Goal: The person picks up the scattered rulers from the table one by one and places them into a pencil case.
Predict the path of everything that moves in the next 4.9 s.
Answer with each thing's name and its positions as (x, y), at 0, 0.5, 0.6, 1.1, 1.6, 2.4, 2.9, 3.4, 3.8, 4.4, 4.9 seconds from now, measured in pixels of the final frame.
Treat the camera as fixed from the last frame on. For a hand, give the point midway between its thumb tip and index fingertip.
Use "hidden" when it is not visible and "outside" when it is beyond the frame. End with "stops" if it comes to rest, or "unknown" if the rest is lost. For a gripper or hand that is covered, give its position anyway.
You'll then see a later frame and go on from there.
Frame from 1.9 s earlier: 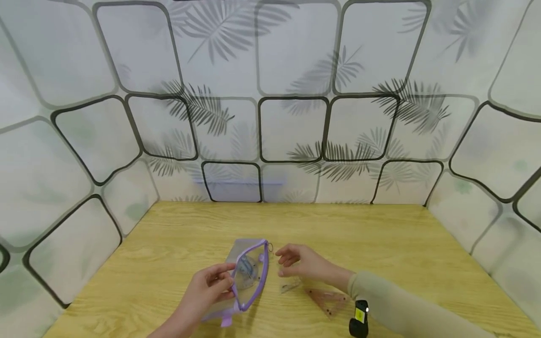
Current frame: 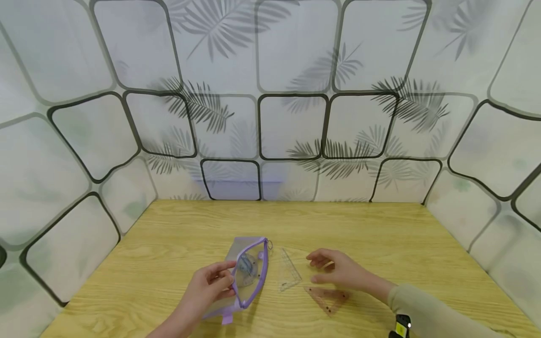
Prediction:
right hand: (309, 266) (314, 272) (314, 273) (319, 282) (320, 289) (321, 295) (323, 295) (326, 296) (326, 292) (329, 288) (327, 281)

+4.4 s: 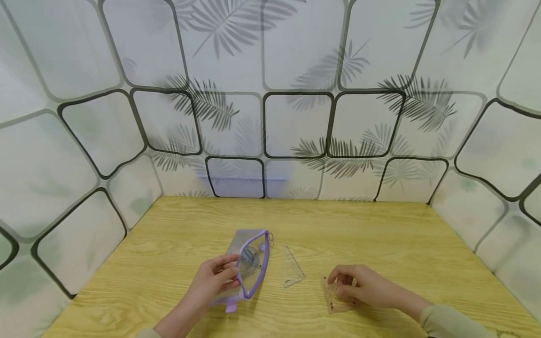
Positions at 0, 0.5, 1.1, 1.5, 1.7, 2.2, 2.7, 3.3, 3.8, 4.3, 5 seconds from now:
pink triangle ruler: (335, 298) (332, 290) (329, 288) (320, 285) (315, 282) (299, 275) (284, 271) (270, 265) (261, 263) (254, 263) (247, 266)
right hand: (332, 286) (330, 279) (325, 275) (318, 274) (314, 271) (301, 265) (287, 263) (275, 256) (267, 255) (261, 257) (251, 256)

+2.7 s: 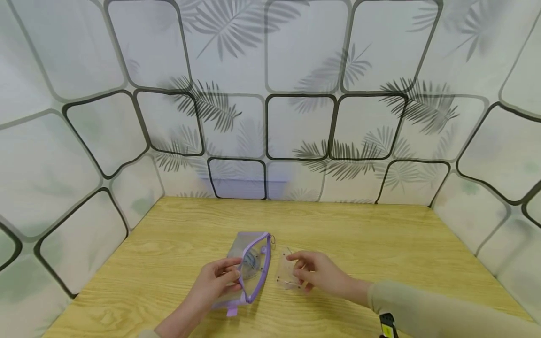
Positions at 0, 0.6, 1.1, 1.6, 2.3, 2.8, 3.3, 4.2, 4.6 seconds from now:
pink triangle ruler: (286, 272) (271, 267) (262, 265) (256, 264) (249, 268) (248, 270) (248, 271) hidden hidden
right hand: (289, 264) (276, 257) (268, 256) (263, 258) (253, 257) (253, 259) (255, 260) (260, 255) (264, 256)

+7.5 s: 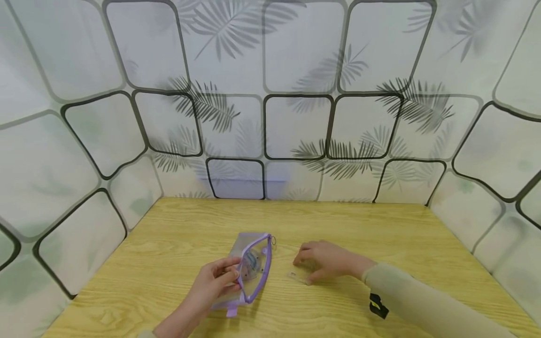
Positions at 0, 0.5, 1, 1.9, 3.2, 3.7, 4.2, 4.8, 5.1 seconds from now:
clear triangle ruler: (303, 270) (304, 270) (306, 270) (307, 270) (313, 278) (312, 279) (304, 276) (293, 274) (287, 274)
right hand: (300, 272) (303, 272) (304, 273) (304, 273) (305, 269) (305, 268) (301, 263) (292, 261) (287, 259)

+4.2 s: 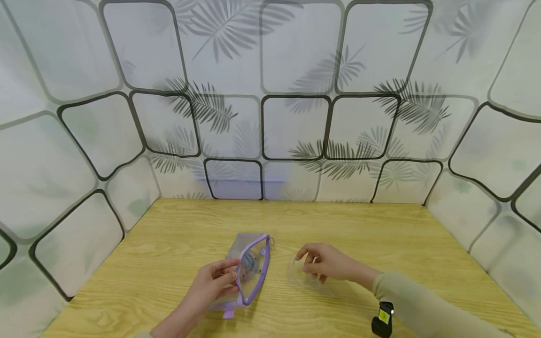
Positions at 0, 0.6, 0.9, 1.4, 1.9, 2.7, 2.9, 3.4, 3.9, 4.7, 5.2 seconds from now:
clear triangle ruler: (302, 276) (291, 275) (284, 274) (277, 272) (271, 270) (261, 269) (258, 269) (253, 269) (250, 269) hidden hidden
right hand: (299, 263) (290, 261) (284, 259) (278, 256) (274, 254) (268, 255) (266, 254) (261, 254) (258, 255) (262, 258) (263, 256)

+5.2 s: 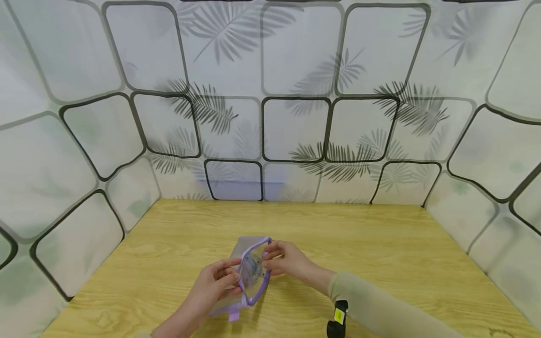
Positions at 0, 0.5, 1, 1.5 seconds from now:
left hand: (239, 268) (241, 268) (245, 272) (254, 274)
right hand: (263, 257) (268, 257) (280, 260) (291, 258)

